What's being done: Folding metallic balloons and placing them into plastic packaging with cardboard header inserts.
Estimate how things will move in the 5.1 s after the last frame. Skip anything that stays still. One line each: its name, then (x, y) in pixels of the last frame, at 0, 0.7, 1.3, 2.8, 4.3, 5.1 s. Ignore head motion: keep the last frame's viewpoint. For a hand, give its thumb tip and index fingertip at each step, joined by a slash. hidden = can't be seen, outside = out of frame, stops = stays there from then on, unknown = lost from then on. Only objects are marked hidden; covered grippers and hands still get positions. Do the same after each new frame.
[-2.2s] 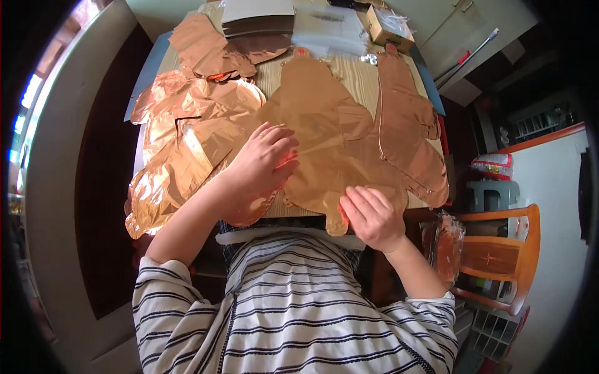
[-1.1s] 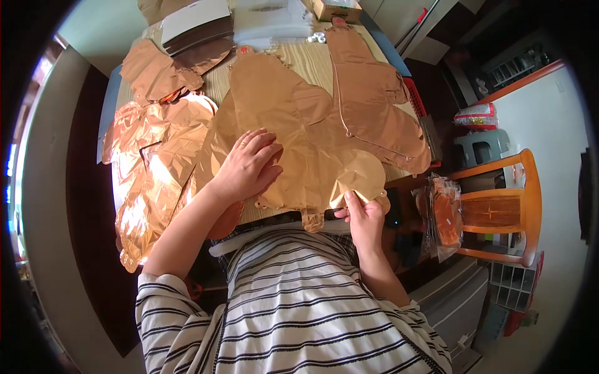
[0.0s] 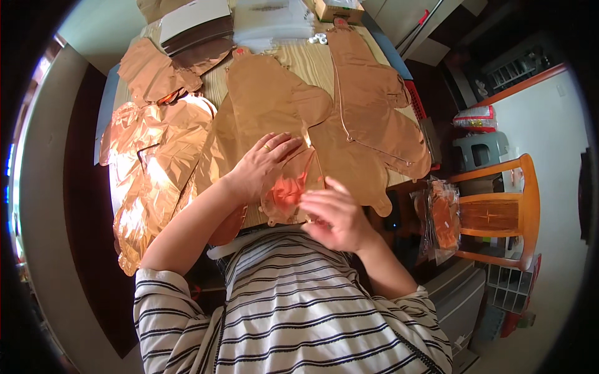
copper foil balloon: (284, 145) (284, 145) (284, 144) (281, 133) stops
left hand: (288, 191)/(302, 145) (283, 186)/(301, 147) (300, 169)/(313, 152) (275, 152)/(276, 120) (277, 152)/(276, 124) (278, 113)/(283, 95)
right hand: (309, 215)/(307, 201) (313, 194)/(311, 161) (318, 207)/(313, 175) (310, 95)/(318, 92) (292, 112)/(285, 98) (300, 104)/(291, 91)

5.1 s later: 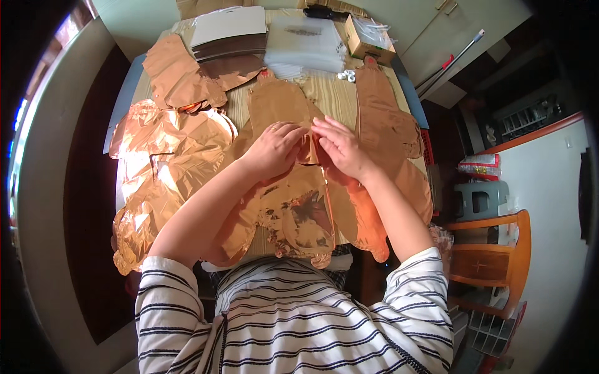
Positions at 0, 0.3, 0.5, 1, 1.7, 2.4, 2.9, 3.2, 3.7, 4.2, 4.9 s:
copper foil balloon: (292, 168) (292, 167) (291, 165) (289, 170) (294, 175) (297, 177) (298, 180) (298, 180) (291, 180) stops
left hand: (297, 147)/(305, 131) (293, 148)/(300, 131) (264, 159)/(269, 139) (261, 177)/(263, 155) (304, 189)/(308, 159) (307, 202)/(310, 161) (305, 201)/(309, 159) (305, 202)/(309, 160) (281, 186)/(301, 156) (316, 169)/(326, 153) (308, 127)/(313, 113)
right hand: (319, 141)/(313, 127) (312, 144)/(305, 127) (316, 148)/(309, 128) (317, 155)/(312, 132) (319, 164)/(315, 140) (397, 236)/(393, 246) (383, 233)/(403, 230) (367, 237)/(369, 244) (329, 201)/(332, 183) (313, 198)/(321, 165) (319, 224)/(318, 190)

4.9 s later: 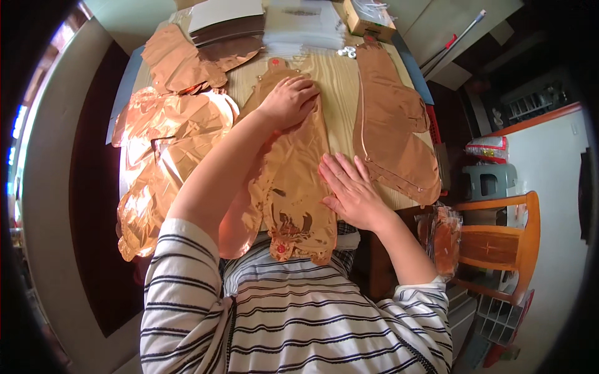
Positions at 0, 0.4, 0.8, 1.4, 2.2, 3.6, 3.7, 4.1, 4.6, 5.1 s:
copper foil balloon: (293, 156) (282, 164) (286, 162) (291, 163) (294, 157) (293, 157) (293, 156) (293, 156) (291, 151) (289, 149)
left hand: (312, 103)/(316, 89) (243, 230)/(237, 227) (218, 235)/(221, 237) (261, 187)/(267, 163) (267, 158)/(269, 133) (275, 178)/(276, 144) (276, 179)/(276, 144) (280, 178)/(277, 142) (265, 122)/(263, 106) (268, 119)/(255, 88)
right hand: (326, 200)/(323, 164) (327, 198)/(324, 166) (312, 156)/(313, 124) (314, 160)/(312, 129) (279, 242)/(270, 221) (326, 182)/(319, 159) (323, 182)/(317, 159) (317, 180)/(314, 159) (270, 212)/(262, 194) (281, 187)/(273, 167)

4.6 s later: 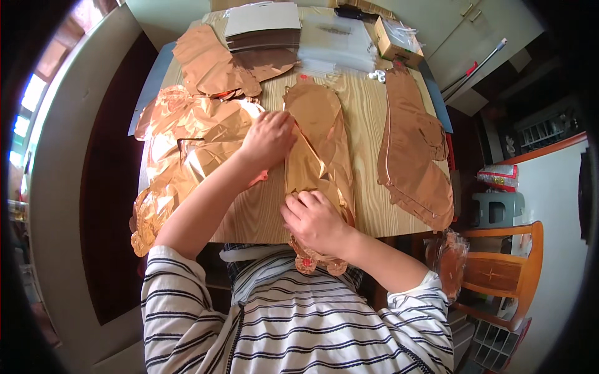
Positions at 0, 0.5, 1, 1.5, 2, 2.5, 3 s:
left hand: (294, 137)/(293, 120) (297, 135)/(287, 102) (318, 175)/(302, 133) (328, 177)/(319, 138) (328, 176)/(319, 137) (342, 148)/(342, 124) (340, 143)/(340, 115)
right hand: (291, 225)/(286, 207) (306, 203)/(301, 182) (334, 156)/(334, 130) (333, 145)/(335, 117) (340, 170)/(340, 141) (344, 193)/(344, 163) (350, 240)/(350, 207)

